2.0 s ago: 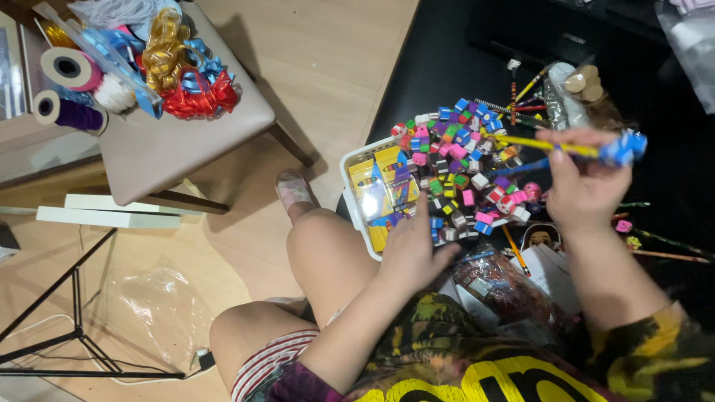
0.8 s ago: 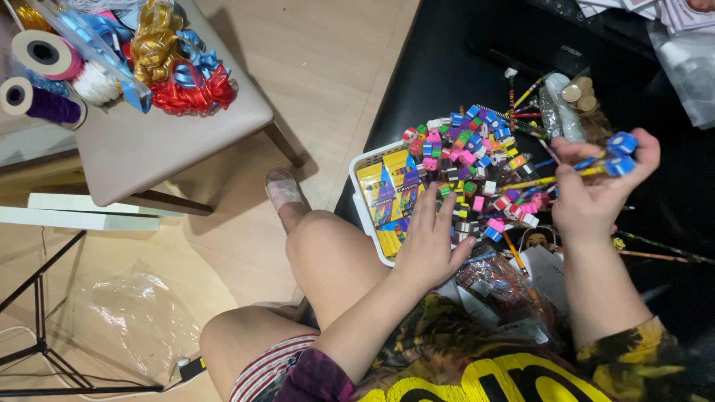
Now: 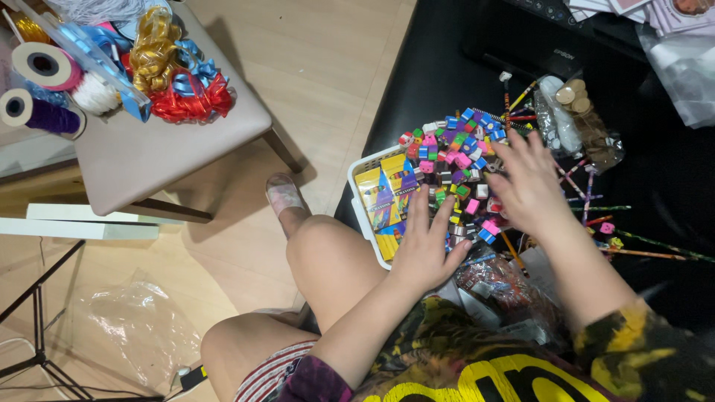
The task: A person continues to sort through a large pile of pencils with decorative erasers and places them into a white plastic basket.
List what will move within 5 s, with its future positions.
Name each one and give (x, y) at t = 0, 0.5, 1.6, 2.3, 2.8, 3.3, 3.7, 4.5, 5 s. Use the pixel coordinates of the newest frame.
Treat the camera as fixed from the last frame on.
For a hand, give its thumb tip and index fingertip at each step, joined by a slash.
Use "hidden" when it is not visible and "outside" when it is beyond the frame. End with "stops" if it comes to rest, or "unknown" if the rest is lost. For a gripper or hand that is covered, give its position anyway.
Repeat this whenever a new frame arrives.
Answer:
pencils with pink erasers: hidden hidden (522, 210) (530, 210) (486, 207) (494, 212) (500, 216) (498, 172) (509, 196)
left hand: (469, 241)/(451, 196) (467, 245)/(449, 199) (491, 218)/(503, 195) (487, 222)/(494, 202) (498, 230)/(483, 215) (497, 231)/(482, 211) (494, 228)/(482, 205) (497, 211)/(504, 185) (496, 212)/(498, 188)
right hand: (487, 171)/(495, 149) (509, 166)/(505, 139) (503, 226)/(522, 214) (531, 213)/(533, 206) (491, 221)/(495, 213) (494, 213)/(489, 217) (500, 217)/(493, 196) (530, 176)/(500, 143) (499, 210)/(522, 189)

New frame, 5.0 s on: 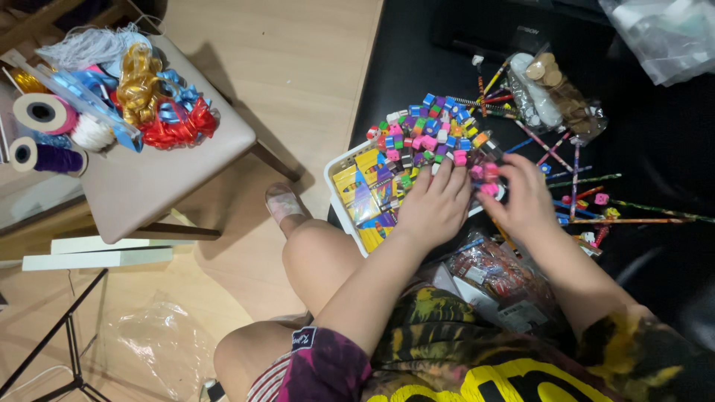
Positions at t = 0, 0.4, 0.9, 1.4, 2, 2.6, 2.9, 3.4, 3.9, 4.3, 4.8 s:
pencils with pink erasers: (487, 180) (469, 155) (475, 156) (481, 157) (472, 158) (473, 148) (473, 148) (473, 148) hidden hidden hidden
yellow pencil with blue eraser: (543, 187) (543, 187) (543, 187) (543, 187) (543, 187) (543, 187) (547, 177) (555, 157) (494, 174) (491, 190) hidden
left hand: (468, 198)/(467, 174) (469, 202)/(473, 178) (470, 205)/(478, 175) (470, 196)/(473, 167) (482, 213)/(482, 204) (471, 196)/(480, 172) (470, 199)/(482, 173) (468, 199)/(483, 174) (478, 199)/(482, 183) (478, 199)/(478, 190) (488, 205)/(486, 182)
right hand: (479, 195)/(498, 171) (490, 182)/(487, 174) (480, 169)/(484, 166) (475, 156)/(482, 154) (494, 134)/(453, 128) (556, 109)/(553, 106) (528, 171)/(528, 162) (583, 132)/(590, 127) (491, 180)/(495, 181) (492, 195)/(496, 194) (516, 168)/(516, 160)

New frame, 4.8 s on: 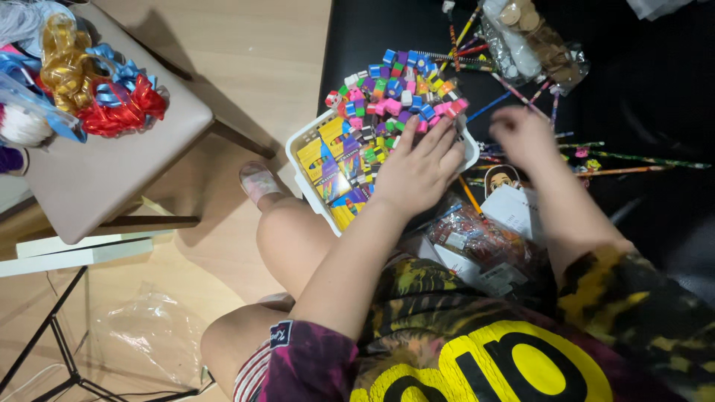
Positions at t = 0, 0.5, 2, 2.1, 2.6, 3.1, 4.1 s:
bunch of blue and orange pencils: hidden hidden (618, 97) (585, 105) (472, 138) (470, 163) hidden
purple pencil with pink eraser: hidden hidden (567, 179) (539, 188) (512, 215) (512, 215) (532, 129)
left hand: (462, 171)/(459, 146) (463, 175)/(451, 154) (453, 173)/(450, 163) (452, 174)/(453, 163) (452, 176)/(451, 161) (451, 176)/(448, 162) (460, 173)/(460, 139)
right hand: (494, 126)/(493, 117) (475, 158)/(475, 152) outside (660, 55)/(662, 53) (455, 143)/(460, 123) (471, 176)/(480, 179) (539, 126)/(533, 118)

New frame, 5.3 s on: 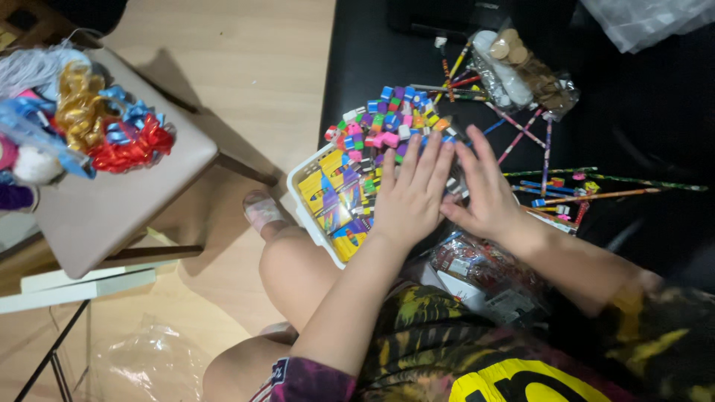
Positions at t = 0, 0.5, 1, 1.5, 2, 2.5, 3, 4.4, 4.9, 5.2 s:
yellow pencil with white eraser: (458, 63) (458, 63) (458, 63) (450, 76) (474, 97) (571, 84) (548, 147) (482, 159) hidden hidden
black and white striped pencil with yellow eraser: (446, 89) (446, 89) (446, 89) (446, 89) (446, 89) (446, 89) (446, 89) (446, 89) (446, 89) (490, 162)
left hand: (458, 190)/(451, 143) (456, 189)/(455, 141) (463, 192)/(463, 165) (460, 194)/(459, 164) (454, 192)/(458, 162) (455, 190)/(459, 155) (451, 198)/(461, 166) (450, 191)/(474, 152) (450, 199)/(462, 156) (449, 199)/(455, 158)
right hand: (441, 209)/(458, 143) (460, 183)/(453, 163) (502, 117)/(498, 111) (436, 68)/(463, 64) (475, 123)/(484, 120) (555, 96)/(535, 101) (510, 160)/(496, 147) (463, 167)/(459, 167) (482, 146)/(468, 129) (491, 136)/(495, 126)

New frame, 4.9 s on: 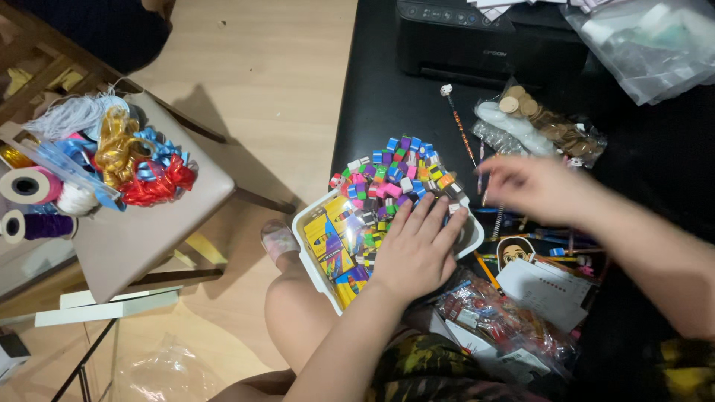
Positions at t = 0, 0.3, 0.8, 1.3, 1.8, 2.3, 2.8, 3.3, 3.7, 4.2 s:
black and white striped pencil with yellow eraser: (498, 223) (501, 208) (526, 198) (497, 210) (467, 225) (464, 212) (462, 202) stops
bunch of patterned pencils with white and blue erasers: (558, 191) (558, 191) (558, 191) (558, 191) (558, 191) (558, 191) (558, 191) (556, 185) (573, 207) (595, 255)
right hand: (490, 197)/(476, 178) (503, 182)/(509, 170) (548, 187)/(530, 171) (479, 225)/(473, 215) (466, 234)/(459, 208) (472, 225)/(457, 187) (562, 158)/(566, 148) (546, 194)/(566, 160) (555, 187)/(560, 178) (595, 224)/(574, 217)

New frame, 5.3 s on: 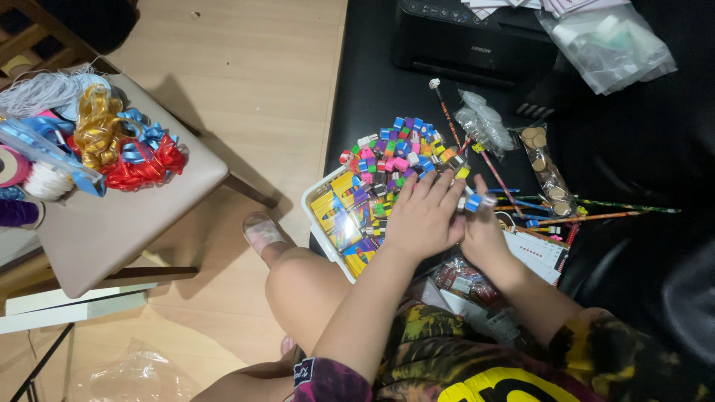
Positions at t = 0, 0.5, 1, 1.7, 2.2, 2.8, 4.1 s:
bunch of patterned pencils with white and blue erasers: (475, 202) (480, 197) (485, 192) (487, 174) (488, 185) (480, 184) hidden
left hand: (460, 220)/(463, 179) (459, 217)/(462, 181) (456, 209)/(462, 183) (457, 209)/(463, 186) (457, 211)/(461, 184) (451, 194)/(462, 171) (289, 313)/(285, 298)
right hand: (459, 216)/(475, 178) (458, 200)/(458, 166) (470, 213)/(471, 171) (486, 191)/(484, 169) (467, 197)/(471, 176) (456, 200)/(462, 179) (451, 215)/(467, 161)

